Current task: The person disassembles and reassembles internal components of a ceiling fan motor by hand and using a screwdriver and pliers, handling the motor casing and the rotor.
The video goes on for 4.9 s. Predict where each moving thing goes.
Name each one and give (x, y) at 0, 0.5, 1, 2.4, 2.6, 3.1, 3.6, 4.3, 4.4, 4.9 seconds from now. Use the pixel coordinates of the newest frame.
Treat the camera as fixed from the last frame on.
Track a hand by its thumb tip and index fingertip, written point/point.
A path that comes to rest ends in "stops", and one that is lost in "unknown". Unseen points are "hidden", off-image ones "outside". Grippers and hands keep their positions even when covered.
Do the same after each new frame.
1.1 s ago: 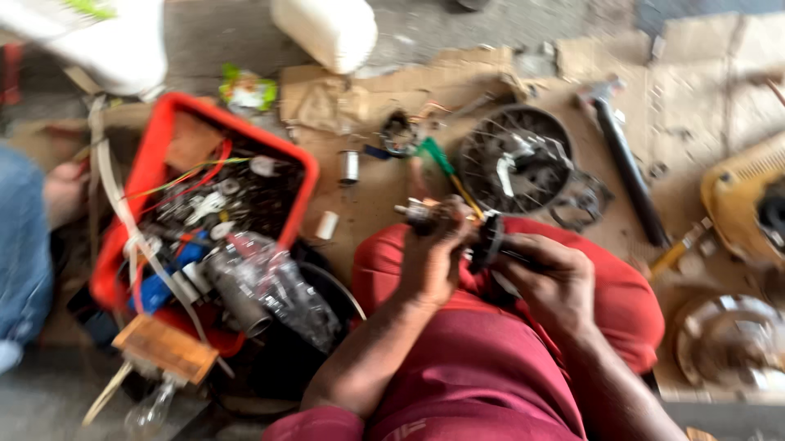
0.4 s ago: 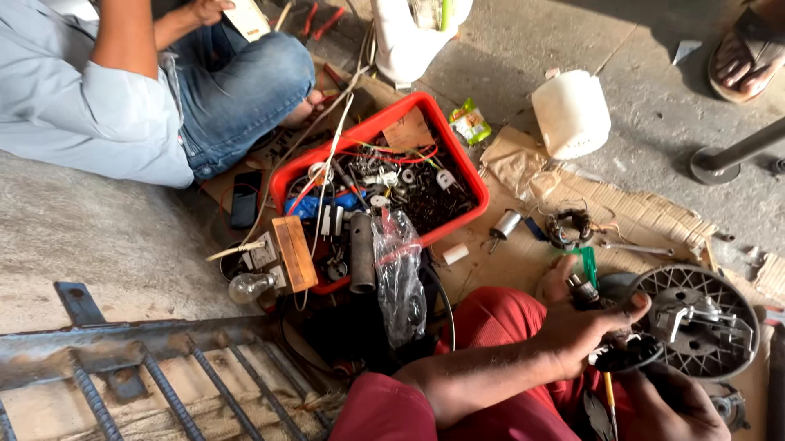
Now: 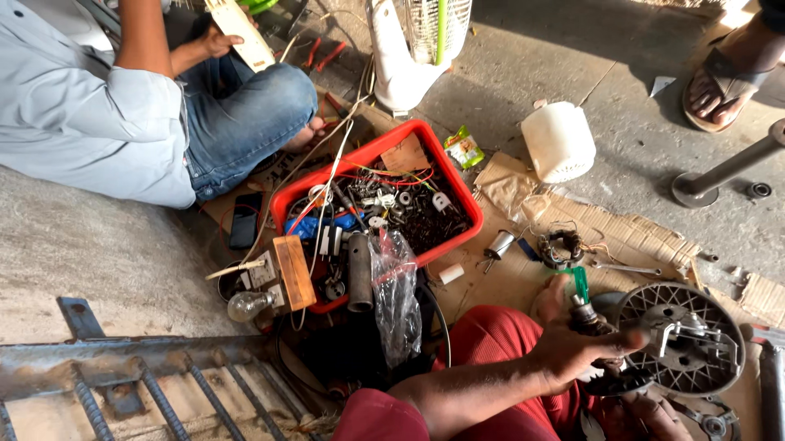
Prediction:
motor rotor assembly with black disc and white gear: (604, 349) (595, 349) (609, 349) (606, 332) (602, 324) (595, 329) (604, 332) (594, 339) (602, 344) (552, 293)
left hand: (634, 341)/(610, 298) (634, 323)/(592, 286) (646, 327)/(611, 296) (636, 322)/(622, 295) (635, 321)/(623, 295) (620, 322)/(600, 295) (624, 312)/(623, 316) (584, 306)/(594, 309) (594, 313)/(605, 311) (552, 258)/(560, 262)
right hand: (640, 394)/(628, 379) (612, 395)/(611, 376) (628, 345)/(612, 337) (579, 294)/(568, 292) (572, 295)/(561, 294) (553, 306)/(544, 304) (572, 332)/(562, 329) (626, 394)/(623, 388) (645, 398)/(633, 391) (653, 433)/(642, 425)

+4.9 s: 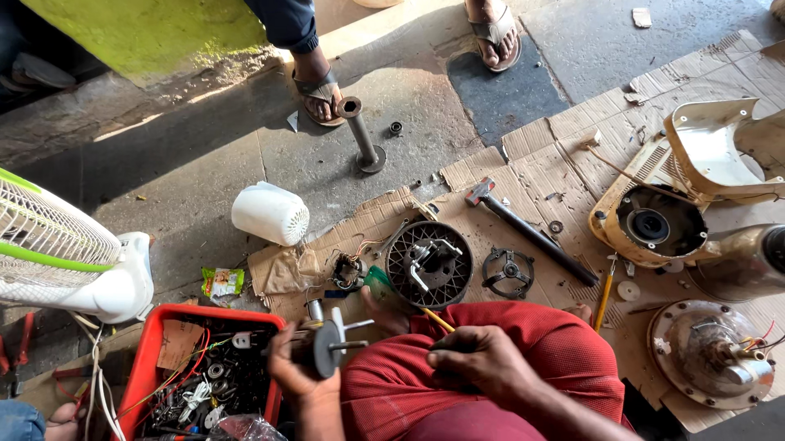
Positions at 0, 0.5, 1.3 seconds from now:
motor rotor assembly with black disc and white gear: (320, 345) (367, 365) (370, 373)
left hand: (291, 330)/(302, 323) (334, 337)/(347, 328) (337, 340)/(353, 341)
right hand: (434, 355)/(431, 354) (439, 365)/(434, 353) (459, 361)/(455, 346)

